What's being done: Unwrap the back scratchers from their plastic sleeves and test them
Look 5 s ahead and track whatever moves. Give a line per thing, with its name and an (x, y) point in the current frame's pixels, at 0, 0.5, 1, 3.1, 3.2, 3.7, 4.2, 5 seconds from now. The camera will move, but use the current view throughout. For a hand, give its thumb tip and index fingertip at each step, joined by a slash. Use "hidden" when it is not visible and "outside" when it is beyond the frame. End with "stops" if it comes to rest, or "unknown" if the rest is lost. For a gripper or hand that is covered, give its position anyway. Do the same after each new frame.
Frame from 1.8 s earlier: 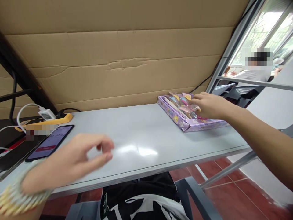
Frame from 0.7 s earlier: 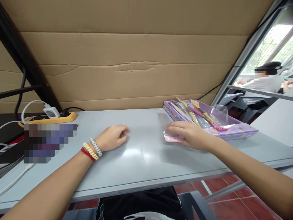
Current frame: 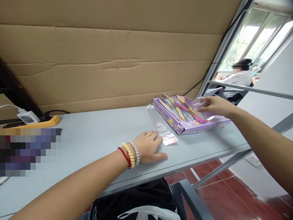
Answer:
pink back scratcher: (191, 112) (191, 112) (191, 112) hidden (136, 102) (134, 113) (137, 113) (144, 106)
clear plastic sleeve with pink header: (159, 126) (158, 125) (141, 122) (124, 129) (124, 129) (123, 133) (126, 130) (123, 126)
clear plastic sleeve with pink header: (200, 103) (209, 79) (178, 57) (154, 135) stops
left hand: (169, 157)/(161, 141) (164, 152)/(157, 140) (149, 145)/(144, 134) (116, 130)/(116, 124) (113, 123)/(112, 119) (122, 130)/(120, 121) (129, 122)/(128, 126) (113, 136)/(110, 132)
right hand: (196, 110)/(198, 104) (207, 76)/(209, 76) (204, 2)/(207, 8) unknown

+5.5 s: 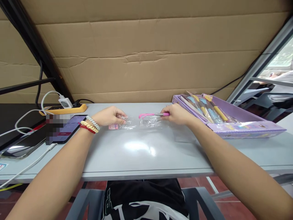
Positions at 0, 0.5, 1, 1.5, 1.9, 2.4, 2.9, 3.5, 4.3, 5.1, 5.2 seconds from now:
pink back scratcher: (157, 114) (162, 101) (152, 109) (150, 112) (150, 110) (149, 113) (147, 113) (143, 112) (138, 111) stops
clear plastic sleeve with pink header: (139, 123) (149, 112) (141, 113) (126, 102) (121, 100) (127, 103) (126, 102) (126, 99) (119, 104) (129, 107) (131, 107)
left hand: (127, 122)/(126, 120) (143, 113)/(138, 124) (145, 117)/(141, 122) (133, 107)/(133, 111) (127, 102)/(128, 106) (135, 105)/(138, 110) (138, 105)/(140, 110) (138, 105)/(138, 111) (136, 112)/(134, 113) (143, 120)/(142, 122) (145, 122)/(144, 125)
right hand: (162, 118)/(164, 119) (154, 109)/(157, 113) (148, 119)/(150, 120) (152, 114)/(157, 119) (154, 114)/(154, 117) (152, 117)/(155, 122) (150, 117)/(152, 122) (146, 124)/(145, 112) (149, 129)/(144, 115) stops

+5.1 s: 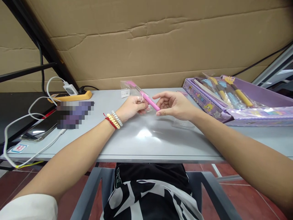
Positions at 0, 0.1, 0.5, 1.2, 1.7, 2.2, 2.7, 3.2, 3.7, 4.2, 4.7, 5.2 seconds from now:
pink back scratcher: (143, 95) (144, 95) (145, 101) (141, 99) (140, 100) (142, 99) (144, 96) (140, 92) (133, 89) (132, 89) (138, 86) (141, 87)
clear plastic sleeve with pink header: (135, 92) (136, 92) (143, 101) (140, 100) (140, 100) (141, 99) (143, 98) (139, 93) (133, 90) (131, 89) (135, 81) (137, 81)
left hand: (150, 105)/(149, 108) (152, 108)/(151, 111) (159, 117)/(156, 121) (155, 116)/(155, 117) (155, 115)/(153, 118) (153, 117)/(152, 120) (157, 116)/(151, 120) (146, 88)/(148, 101) (143, 90)/(139, 97) (142, 90)/(139, 96) (151, 96)/(146, 95) (158, 115)/(152, 95)
right hand: (156, 117)/(152, 100) (155, 116)/(153, 99) (154, 117)/(150, 103) (153, 109)/(152, 103) (158, 108)/(150, 107) (153, 111)/(150, 110) (154, 108)/(156, 112) (156, 109)/(155, 113) (153, 127)/(146, 108) (154, 113)/(155, 115) (150, 109)/(156, 112) (152, 108)/(158, 110)

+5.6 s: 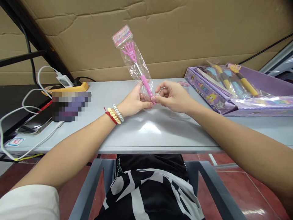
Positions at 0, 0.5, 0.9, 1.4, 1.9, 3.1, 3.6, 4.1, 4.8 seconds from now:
pink back scratcher: (141, 73) (145, 76) (150, 78) (150, 81) (151, 73) (154, 74) stops
clear plastic sleeve with pink header: (137, 67) (142, 72) (148, 74) (148, 74) (151, 66) (154, 68) (155, 72) (153, 67) (157, 68)
left hand: (159, 106)/(152, 81) (160, 106)/(158, 92) (160, 110)/(160, 96) (160, 114)/(159, 107) (161, 110)/(156, 108) (158, 103)/(153, 109) (161, 104)/(154, 110) (157, 104)/(152, 109) (162, 110)/(154, 109)
right hand: (150, 99)/(156, 95) (152, 98)/(160, 106) (150, 106)/(153, 115) (149, 105)/(163, 114) (151, 100)/(158, 113) (151, 100)/(155, 111) (149, 101)/(161, 114) (151, 100)/(166, 111) (152, 99)/(156, 113)

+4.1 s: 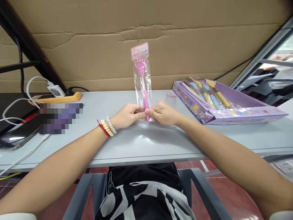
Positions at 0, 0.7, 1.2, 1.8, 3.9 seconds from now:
pink back scratcher: (145, 89) (147, 89) (147, 89) (156, 93) (213, 92)
clear plastic sleeve with pink header: (143, 82) (147, 84) (147, 88) (156, 93) (212, 90)
left hand: (149, 115)/(144, 119) (153, 120)/(146, 120) (152, 116)/(145, 119) (139, 114)/(137, 116) (138, 116)/(134, 118)
right hand: (143, 112)/(157, 121) (143, 111)/(148, 122) (144, 108)/(149, 118) (150, 101)/(158, 110) (215, 102)/(223, 103)

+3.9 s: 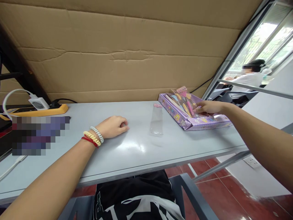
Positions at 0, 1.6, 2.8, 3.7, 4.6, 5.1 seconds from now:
yellow back scratcher: hidden (208, 94) (133, 114) (144, 108) (139, 116) (139, 118)
clear plastic sleeve with pink header: (157, 120) (157, 120) (157, 120) (144, 125) (136, 124) (135, 124)
left hand: (128, 127)/(125, 129) (129, 127)/(127, 128) (122, 111)/(121, 109) (117, 127)/(128, 122) (120, 128)/(126, 129) (123, 125)/(126, 128)
right hand: (192, 111)/(198, 112) (206, 95)/(212, 101) (143, 122)/(138, 119) (143, 120)/(151, 123) (144, 121)/(151, 123) (141, 122)/(145, 125)

